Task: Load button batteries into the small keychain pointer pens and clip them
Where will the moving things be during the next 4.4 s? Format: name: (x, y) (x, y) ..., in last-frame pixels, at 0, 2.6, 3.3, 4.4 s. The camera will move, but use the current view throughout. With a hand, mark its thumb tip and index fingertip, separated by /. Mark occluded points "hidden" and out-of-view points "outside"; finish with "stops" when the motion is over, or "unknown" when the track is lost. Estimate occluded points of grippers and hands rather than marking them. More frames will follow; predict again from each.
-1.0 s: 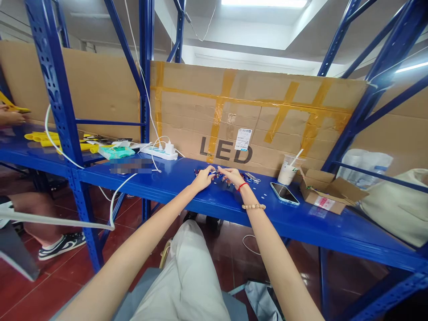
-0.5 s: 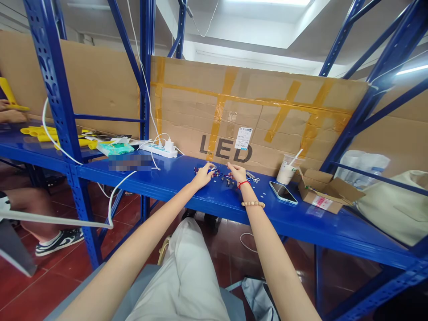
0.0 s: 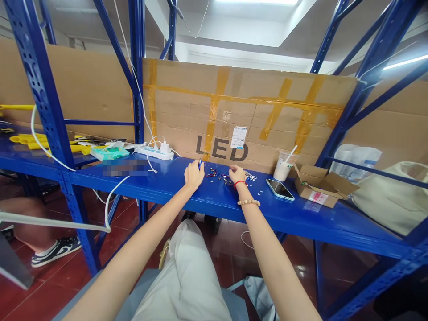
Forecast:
left hand: (202, 162)/(202, 165) (203, 167)/(203, 163) (204, 171)/(206, 168) (209, 173)/(208, 177)
right hand: (229, 169)/(227, 166) (210, 173)/(208, 169) (207, 177)/(207, 179) (213, 167)/(210, 170)

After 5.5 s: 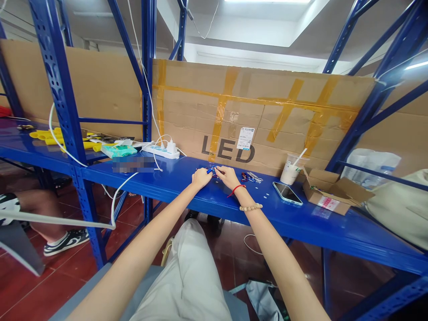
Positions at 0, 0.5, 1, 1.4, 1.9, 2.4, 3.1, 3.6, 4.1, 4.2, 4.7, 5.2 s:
blue keychain pointer pen: (210, 171) (211, 175) (210, 175) (210, 168) (210, 169) (210, 170) (204, 165) stops
left hand: (212, 171)/(210, 176) (214, 177)/(212, 178) (214, 174)/(211, 175) (216, 170)/(211, 173) (221, 171)/(214, 173) (221, 177)/(214, 173) (211, 169)/(208, 167) (213, 166)/(208, 166) stops
right hand: (215, 169)/(212, 171) (211, 171)/(211, 167) (228, 158)/(223, 164) (224, 163)/(217, 169) (221, 162)/(213, 165) (216, 166)/(211, 165) (213, 171)/(211, 168) (215, 169)/(215, 166) (213, 171)/(212, 169) (211, 174)/(210, 171) (212, 173)/(215, 180) (216, 170)/(218, 178)

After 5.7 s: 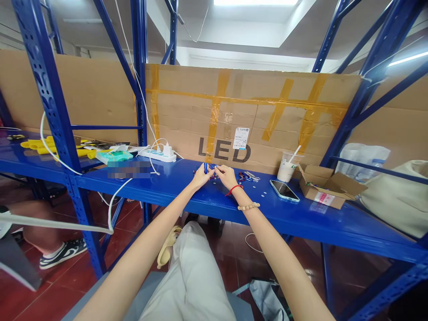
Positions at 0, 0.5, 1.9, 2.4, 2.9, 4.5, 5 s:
blue keychain pointer pen: (205, 168) (202, 167) (205, 168) (211, 176) (206, 186) hidden hidden
left hand: (215, 169)/(209, 169) (209, 167)/(204, 168) (214, 170)/(209, 171) (219, 178)/(218, 181) (223, 184)/(207, 193) unknown
right hand: (215, 167)/(213, 172) (240, 170)/(239, 174) (241, 169)/(239, 168) (230, 176)/(229, 178) (232, 177)/(231, 178) (216, 147)/(224, 149) unknown

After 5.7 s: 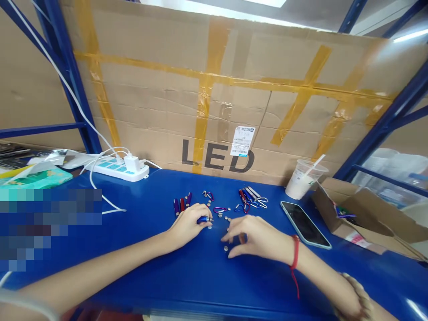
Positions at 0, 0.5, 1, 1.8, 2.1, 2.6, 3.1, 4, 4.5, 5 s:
blue keychain pointer pen: (203, 219) (208, 212) (187, 209) (195, 223) (204, 222) (218, 197) (219, 220) (220, 231) (220, 234) (214, 219)
left hand: (212, 221)/(208, 226) (220, 216)/(214, 216) (194, 206)/(197, 213) (200, 226)/(202, 229) (209, 224)/(211, 231) (227, 197)/(229, 205) (229, 225)/(231, 227) (230, 240)/(233, 231) (229, 242)/(232, 237) (221, 220)/(221, 219)
right hand: (228, 257)/(222, 244) (222, 245)/(224, 244) (200, 240)/(204, 243) (202, 222)/(193, 221) (212, 222)/(210, 220) (249, 196)/(243, 197) (238, 219)/(237, 221) (240, 229)/(231, 223) (238, 236)/(230, 233) (244, 217)/(237, 216)

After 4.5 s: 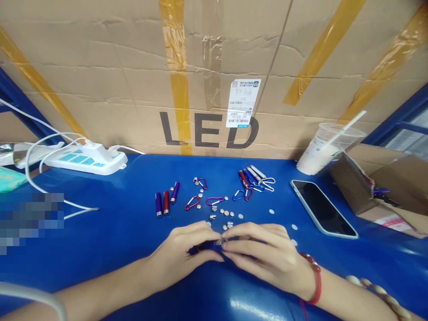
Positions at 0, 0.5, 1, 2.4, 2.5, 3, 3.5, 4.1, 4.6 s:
blue keychain pointer pen: (209, 244) (202, 220) (207, 229) (215, 228) (206, 215) (204, 216) (199, 212) (204, 218) (204, 219)
left hand: (221, 257)/(227, 245) (211, 222)/(213, 219) (215, 230)/(221, 228) (215, 231)/(219, 227) (210, 219)/(214, 221) (211, 218)/(217, 214) (205, 212)/(213, 212) (211, 220)/(218, 218) (212, 221)/(220, 224)
right hand: (233, 254)/(221, 249) (242, 217)/(234, 214) (238, 217)/(230, 212) (237, 231)/(230, 223) (237, 222)/(231, 213) (212, 228)/(208, 216) (210, 213)/(208, 210) (214, 213)/(211, 204) (215, 219)/(216, 210)

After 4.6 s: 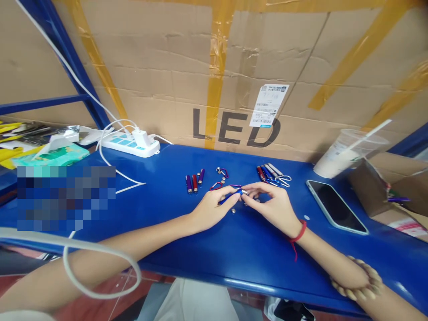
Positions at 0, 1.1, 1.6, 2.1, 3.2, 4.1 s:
blue keychain pointer pen: (232, 194) (238, 205) (235, 220) (237, 210) stops
left hand: (240, 195)/(244, 201) (240, 205)/(247, 205) (244, 219)/(243, 224) (241, 211)/(245, 210) (242, 208)/(246, 209) (240, 209)/(244, 211)
right hand: (242, 195)/(241, 190) (251, 203)/(250, 203) (246, 215)/(250, 219) (245, 213)/(252, 222) (254, 206)/(251, 208) (252, 209)/(247, 216)

